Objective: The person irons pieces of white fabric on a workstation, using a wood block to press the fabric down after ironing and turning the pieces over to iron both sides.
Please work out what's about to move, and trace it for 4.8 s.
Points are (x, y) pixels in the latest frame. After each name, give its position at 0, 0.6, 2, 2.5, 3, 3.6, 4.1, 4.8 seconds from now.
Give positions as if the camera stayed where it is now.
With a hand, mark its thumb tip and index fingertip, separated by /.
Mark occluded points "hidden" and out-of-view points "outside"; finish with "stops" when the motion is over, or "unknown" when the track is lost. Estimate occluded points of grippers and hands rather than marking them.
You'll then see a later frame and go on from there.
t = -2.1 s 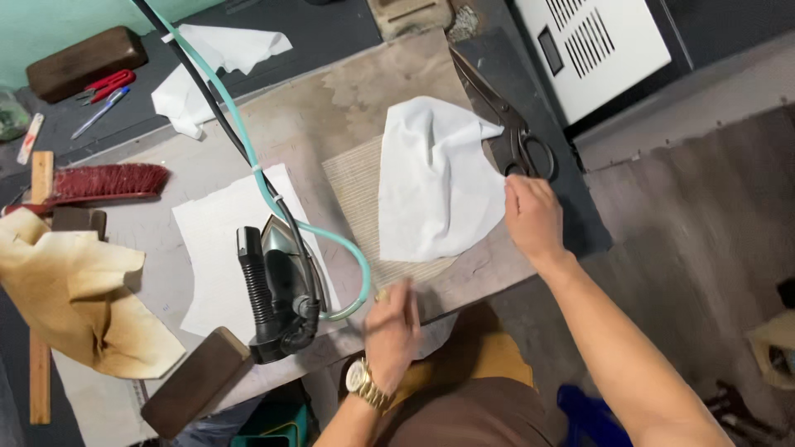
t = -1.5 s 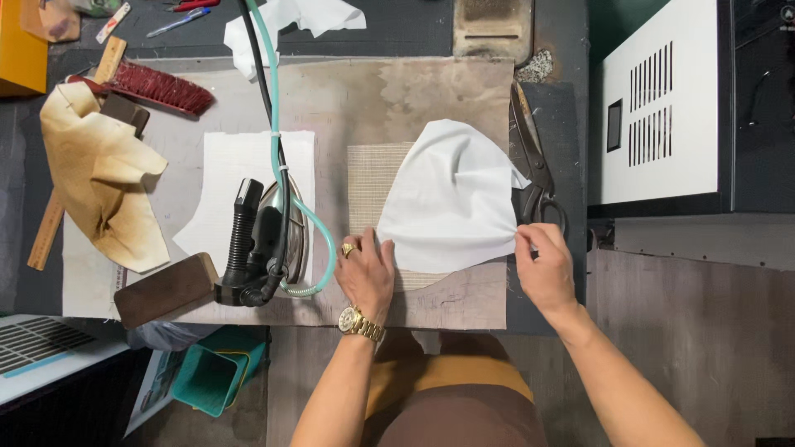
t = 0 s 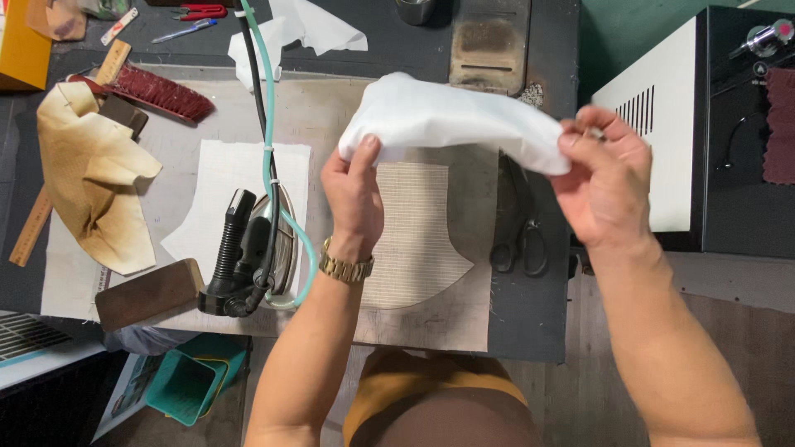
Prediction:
white fabric panel: (450, 118) (411, 227) (406, 223) (402, 222) (402, 223) (404, 229) (406, 232) (407, 225)
left hand: (374, 140)/(372, 124) (350, 246)/(346, 250) (349, 171)/(343, 167) (375, 299)/(356, 304) (368, 301)/(356, 299) (347, 301)/(343, 304) (351, 307)/(338, 313) (375, 196)/(372, 183)
right hand: (561, 144)/(578, 120) (462, 252)/(470, 236) (474, 218)/(474, 208) (454, 206)/(462, 192) (470, 242)/(482, 228) (482, 251)/(495, 235) (479, 274)/(487, 262) (432, 243)/(433, 235)

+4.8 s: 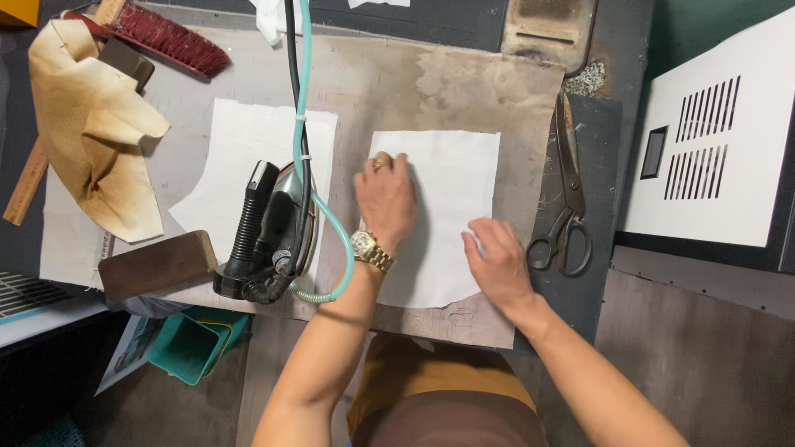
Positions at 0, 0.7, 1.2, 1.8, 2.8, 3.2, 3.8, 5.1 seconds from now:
black steam iron: (270, 231) (270, 231) (270, 231) (270, 231) (244, 209) (256, 208) (218, 177) (228, 152)
dark brown wood block: (158, 266) (158, 266) (158, 266) (158, 266) (128, 254) (113, 241) (98, 247) (104, 248)
left hand: (405, 179)/(403, 165) (389, 175)/(388, 162) (443, 288)/(434, 250) (262, 336)/(264, 326) (145, 274)/(133, 243) (134, 261)/(109, 234) (128, 247)/(97, 235) (133, 245)/(106, 237)
right hand: (464, 236)/(466, 227) (489, 161)/(498, 142) (438, 256)/(443, 228) (466, 257)/(478, 227) (210, 162)/(237, 192) (210, 229)/(243, 210) (186, 224)/(195, 193) (203, 213)/(209, 175)

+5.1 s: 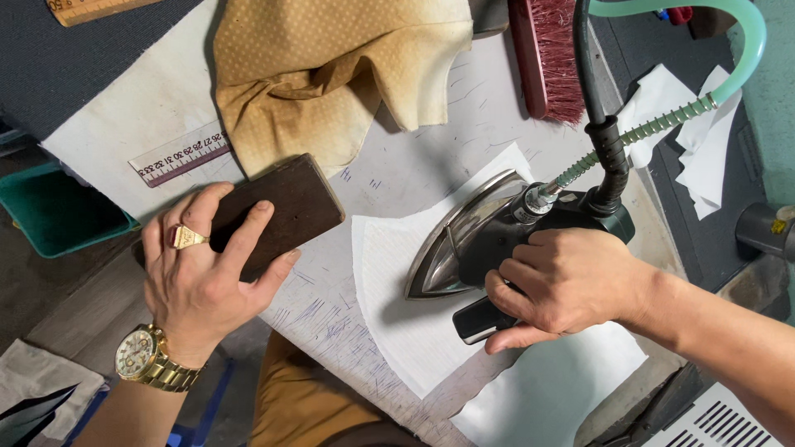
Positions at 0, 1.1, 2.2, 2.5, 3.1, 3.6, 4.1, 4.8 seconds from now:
dark brown wood block: (255, 223) (346, 371) (522, 430) (579, 393) outside (577, 390) (544, 431) (524, 427)
large metal scissors: (629, 433) (629, 433) (629, 433) (629, 433) (643, 425) outside stops
left hand: (294, 241)/(266, 207) (338, 387)/(344, 356) (491, 442)/(517, 420) (534, 393)/(584, 393) outside (557, 405)/(570, 383) (525, 445)/(544, 427) (498, 435)/(530, 426)
right hand: (488, 349)/(502, 284) outside outside outside (632, 432)/(643, 437) (569, 414)/(578, 404) (567, 410)/(575, 401) (577, 425)/(588, 410)

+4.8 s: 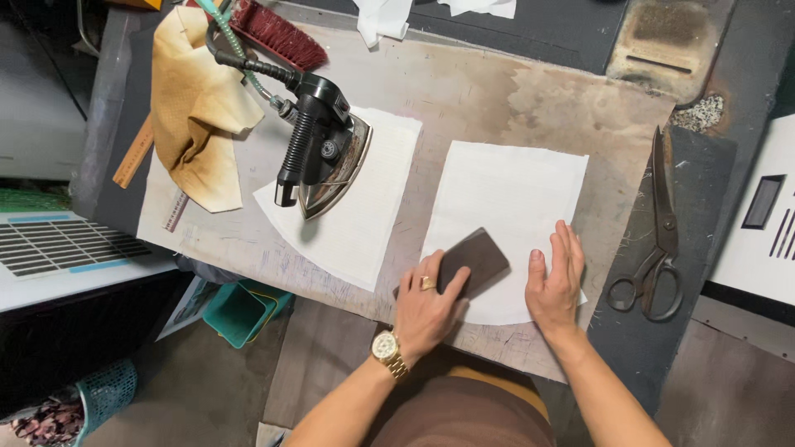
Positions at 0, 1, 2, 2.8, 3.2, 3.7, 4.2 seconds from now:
black steam iron: (323, 145) (318, 149) (344, 147) (365, 150) (369, 161) (377, 165) (374, 155)
dark brown wood block: (460, 271) (255, 215) (253, 210) stops
left hand: (463, 296)/(466, 268) (247, 227)/(239, 205) (259, 225)/(246, 203) stops
right hand: (535, 253)/(549, 235) (303, 128)/(307, 138) (316, 122)/(323, 136) (336, 117)/(399, 119) (316, 189)/(373, 183) (325, 204)/(355, 215) (322, 197)/(371, 187)

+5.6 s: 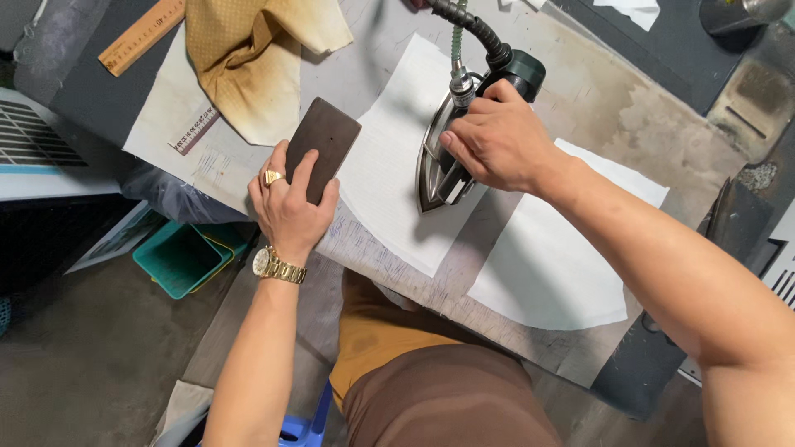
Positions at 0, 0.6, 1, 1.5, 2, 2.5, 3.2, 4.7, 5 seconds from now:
white fabric panel: (397, 161) (397, 161) (397, 161) (413, 162) (414, 159) (413, 163) stops
dark brown wood block: (316, 153) (381, 122) (246, 141) (240, 133) (240, 133) (240, 133) (240, 133) (549, 300) (499, 338)
left hand: (332, 178)/(315, 154) (394, 153)/(379, 120) (306, 150)/(307, 129) (347, 136)/(339, 108) (378, 291)/(390, 256) (352, 128)/(367, 135) (368, 113)/(386, 89) (557, 324)/(590, 310) (509, 368)/(526, 341)
right hand: (445, 135)/(469, 145) (445, 126)/(454, 136) (455, 248)/(446, 250) (445, 252)/(469, 259) (438, 254)/(443, 253) (428, 257)/(438, 256) (425, 263)/(433, 261) (635, 338)/(639, 337) (625, 294)/(630, 286)

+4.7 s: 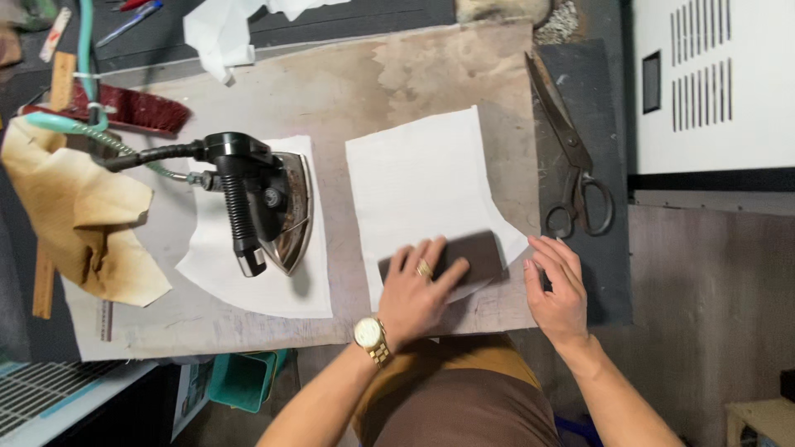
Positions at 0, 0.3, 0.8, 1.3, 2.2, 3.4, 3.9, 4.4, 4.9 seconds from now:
dark brown wood block: (447, 267) (406, 336) (145, 308) (135, 313) (135, 313) (135, 313) (135, 313) (135, 313) hidden
small white fabric piece: (298, 6) (298, 6) (298, 6) outside (459, 171) (413, 205) (383, 230) (268, 211) (154, 312)
left hand: (453, 290)/(466, 262) (415, 362)/(406, 333) (168, 312)/(134, 302) (66, 283)/(46, 271) (412, 233)/(433, 245) (382, 203)/(366, 179) (353, 224)/(362, 185) (235, 226)/(224, 214) (73, 272)/(80, 266)
right hand: (526, 259)/(529, 256) (473, 233)/(473, 223) (316, 42)/(317, 42) outside (539, 58)/(525, 89) (448, 222)/(441, 197) (466, 192)/(445, 138) (307, 171)/(303, 160) (218, 299)/(216, 290)

